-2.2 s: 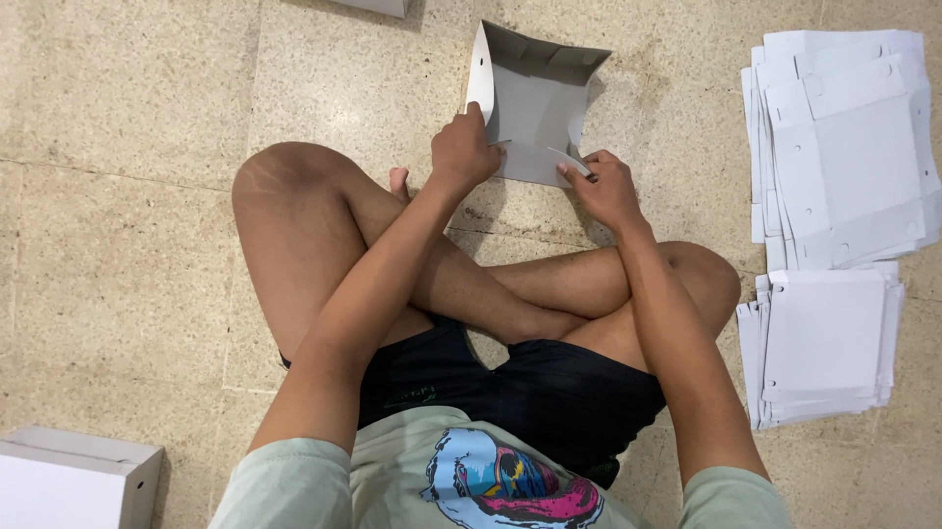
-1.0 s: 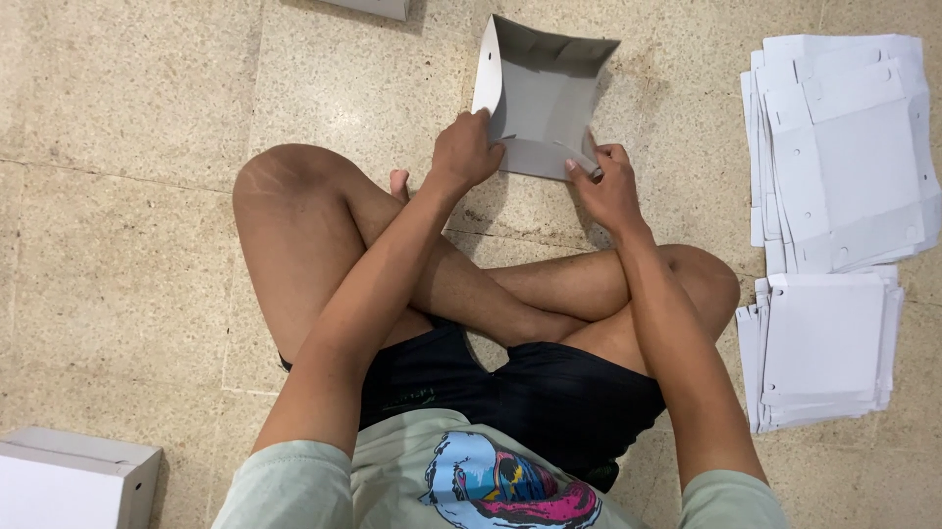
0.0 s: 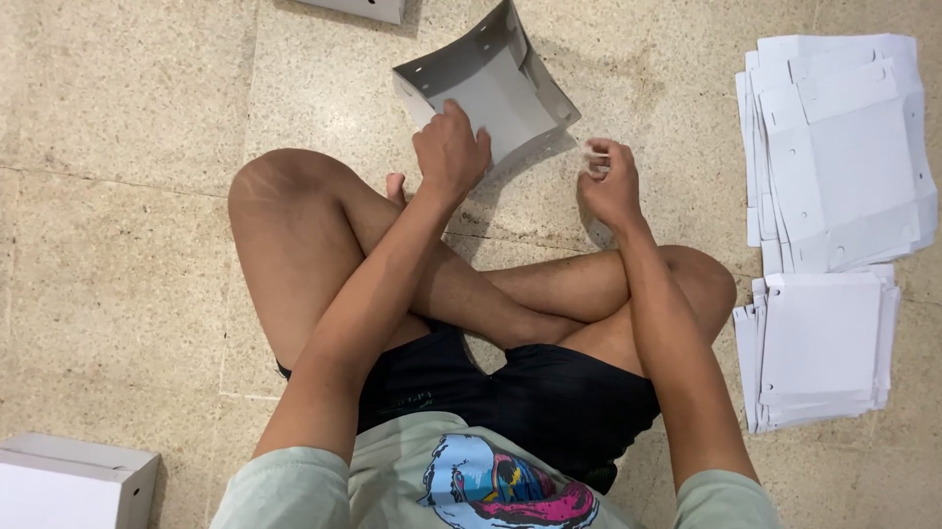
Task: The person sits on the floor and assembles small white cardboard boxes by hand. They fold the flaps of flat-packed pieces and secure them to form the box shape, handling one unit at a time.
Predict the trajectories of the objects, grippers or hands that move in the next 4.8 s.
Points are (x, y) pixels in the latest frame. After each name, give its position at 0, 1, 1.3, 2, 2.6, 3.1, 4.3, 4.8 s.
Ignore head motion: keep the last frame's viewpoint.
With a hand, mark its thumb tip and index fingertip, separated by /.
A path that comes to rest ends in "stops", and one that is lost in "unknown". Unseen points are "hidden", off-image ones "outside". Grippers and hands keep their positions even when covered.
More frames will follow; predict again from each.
open white cardboard box with grey interior: (489, 97) (541, 111) (541, 82) (534, 104) (522, 100) (408, 96) (339, 83) (339, 83)
left hand: (485, 133)/(458, 129) (491, 155)/(495, 116) (487, 128)/(446, 97) (493, 166)/(480, 108) (522, 152)/(496, 74) (521, 129)/(517, 68) (575, 185)/(578, 176) (528, 202)/(532, 180)
right hand: (581, 176)/(589, 144) (566, 171)/(574, 141) (567, 184)/(610, 130) (567, 173)/(593, 131) (550, 180)/(548, 174) (451, 176)/(442, 156) (537, 186)/(552, 162) (675, 337)/(698, 329)

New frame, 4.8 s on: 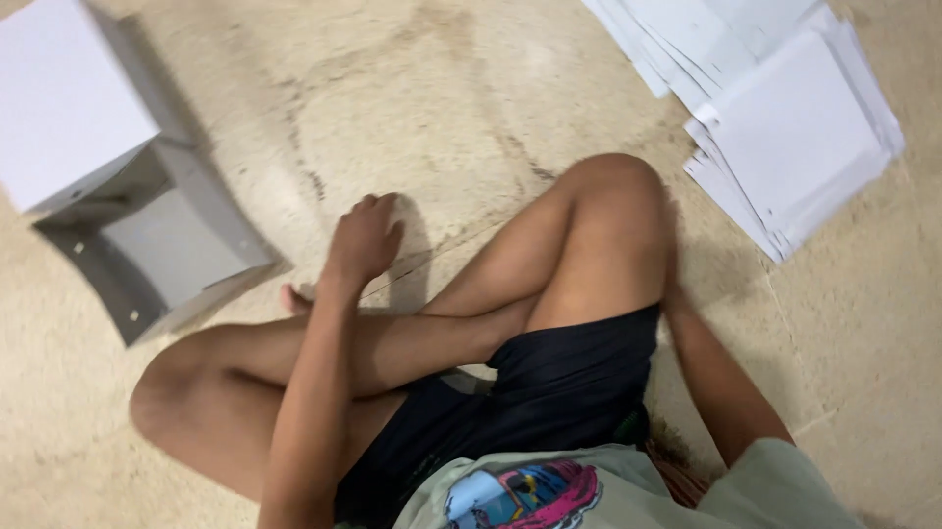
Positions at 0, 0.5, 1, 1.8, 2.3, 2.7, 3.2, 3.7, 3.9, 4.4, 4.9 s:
flat cardboard lid blank, white and grey: (792, 132) (792, 132) (805, 148) (875, 105) (575, 55) (388, 139) (364, 155) (355, 160) (355, 167) (354, 172) (358, 179)
left hand: (402, 226)/(395, 200) (522, 163)/(546, 140) (735, 181)/(785, 133) (769, 139)/(837, 114) (487, 78)/(473, 108) (365, 145)/(322, 126) (395, 167)/(363, 133) (395, 167)/(357, 133) (413, 162)/(376, 130) (419, 174)/(401, 135) (418, 171)/(400, 136)
right hand: (645, 221)/(660, 199) (616, 233)/(635, 197) (638, 226)/(652, 198) (636, 222)/(649, 194) (644, 212)/(654, 184) (628, 210)/(630, 194) (528, 108)/(515, 84) (432, 153)/(413, 122) (423, 170)/(411, 137) (426, 171)/(412, 147) (453, 190)/(451, 171)

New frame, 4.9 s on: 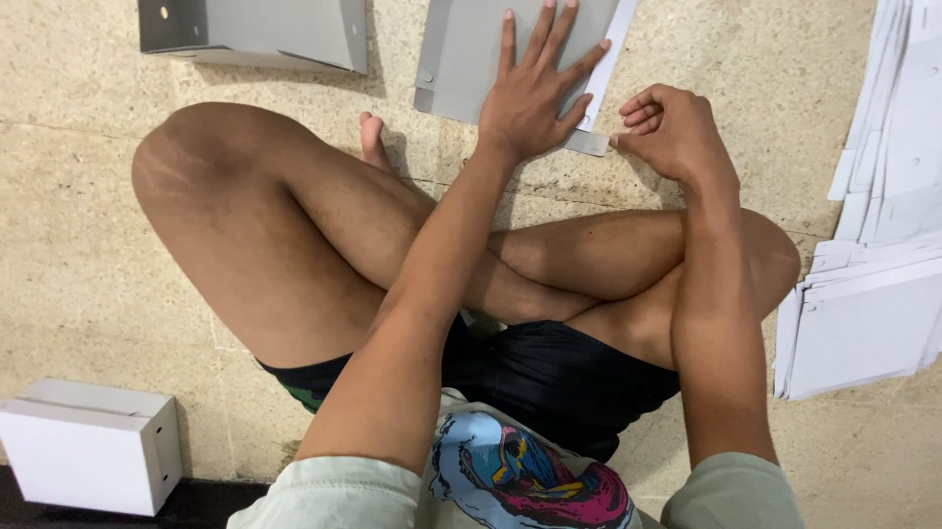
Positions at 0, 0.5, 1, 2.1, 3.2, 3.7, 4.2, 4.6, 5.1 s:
flat cardboard lid blank, white and grey: (523, 44) (518, 43) (521, 47) (525, 37) (530, 24) (524, 25) (523, 30) (531, 33) (530, 33)
left hand: (594, 93)/(611, 38) (593, 118)/(614, 63) (588, 125)/(615, 82) (582, 130)/(597, 75) (583, 131)/(598, 73) (579, 126)/(597, 75) (581, 114)/(596, 77) stops
right hand: (609, 141)/(622, 120) (584, 141)/(606, 124) (590, 136)/(593, 136) outside (640, 8)/(623, 10) (579, 134)/(583, 160) (622, 79)/(604, 83) outside outside

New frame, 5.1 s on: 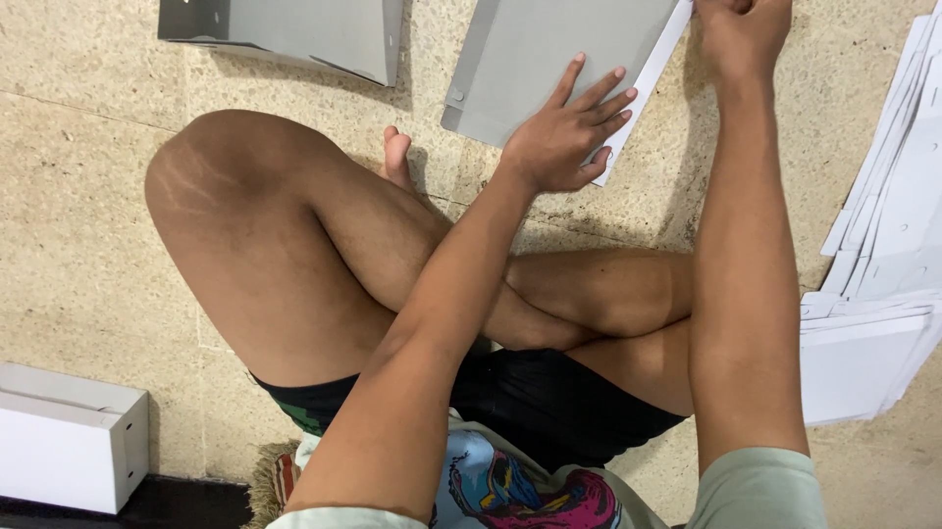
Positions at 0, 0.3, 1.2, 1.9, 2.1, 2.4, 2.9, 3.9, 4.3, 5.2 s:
flat cardboard lid blank, white and grey: (567, 59) (561, 62) (564, 49) (564, 58) (561, 62) (559, 58) (559, 69) (572, 68) (567, 77) (623, 45)
left hand: (610, 150)/(631, 112) (608, 147)/(628, 112) (613, 146)/(632, 109) (612, 150)/(629, 111) (611, 147)/(630, 111) (607, 146)/(627, 108) (614, 138)/(637, 83) (604, 164)/(622, 122) (595, 197)/(599, 148) (582, 146)/(595, 110)
right hand: outside/(734, 1) outside/(733, 2) (709, 40)/outside (625, 152)/(618, 151) (630, 132)/(619, 138) (659, 84)/(645, 83) (643, 225)/(651, 188) (599, 224)/(602, 237) (671, 273)/(683, 235) (623, 192)/(669, 150)

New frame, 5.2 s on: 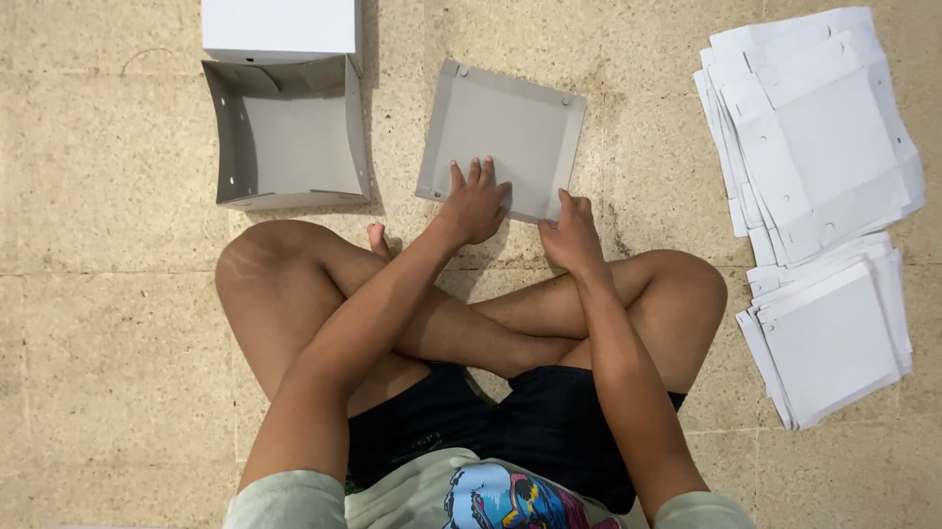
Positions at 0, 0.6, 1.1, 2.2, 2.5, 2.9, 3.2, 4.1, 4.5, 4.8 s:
flat cardboard lid blank, white and grey: (502, 143) (486, 160) (479, 149) (480, 150) (479, 152) (478, 150) (475, 152) (475, 158) stops
left hand: (504, 209)/(506, 187) (480, 228)/(509, 178) (489, 215)/(508, 182) (511, 226)/(515, 222) (509, 226)/(524, 195) (510, 228)/(526, 197) (519, 225)/(520, 199) (522, 229)/(515, 203) (520, 225)/(525, 200) (509, 222)/(516, 211)
right hand: (539, 226)/(561, 193) (554, 216)/(590, 189) (540, 224)/(533, 218) (532, 224)/(527, 200) (534, 238)/(523, 222) (531, 226)/(526, 202) (523, 234)/(524, 202) (528, 217)/(526, 226) (529, 198)/(522, 203) (531, 173)/(522, 178)

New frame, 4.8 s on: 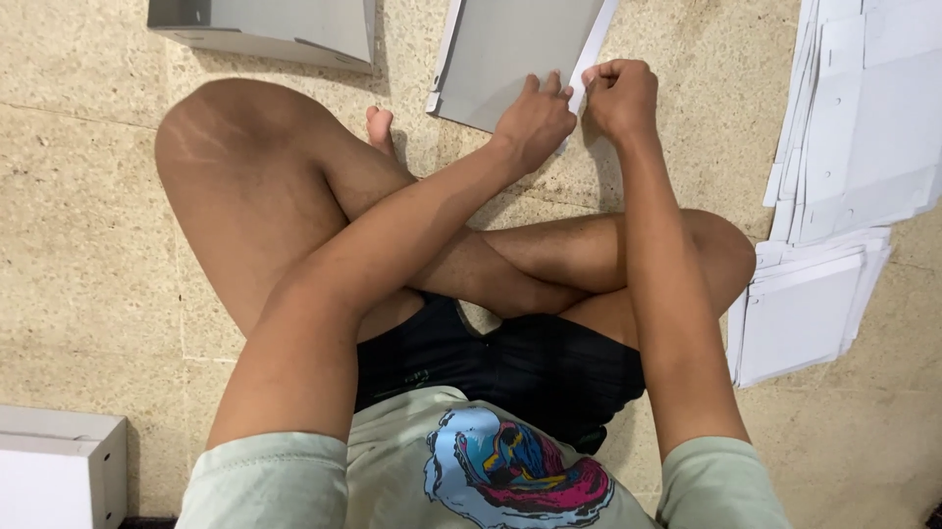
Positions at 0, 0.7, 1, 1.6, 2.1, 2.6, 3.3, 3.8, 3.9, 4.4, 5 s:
flat cardboard lid blank, white and grey: (521, 44) (525, 42) (520, 46) (522, 41) (518, 47) (522, 40) (551, 46) stops
left hand: (544, 138)/(555, 124) (555, 125)/(552, 141) (554, 126)/(550, 144) (549, 127)/(558, 137) (547, 138)/(562, 134) (554, 142)/(561, 134) (467, 98)/(488, 55) (457, 117)/(470, 106) (452, 117)/(464, 112) (455, 120)/(466, 120) (452, 122)/(457, 124)
right hand: (593, 80)/(580, 84) (627, 7)/(602, 11) outside/(635, 5) (610, 4)/outside (610, 14)/outside (615, 21)/outside (608, 134)/(653, 100) (589, 156)/(607, 115) (591, 157)/(605, 118) (587, 142)/(589, 127) (575, 165)/(581, 138)

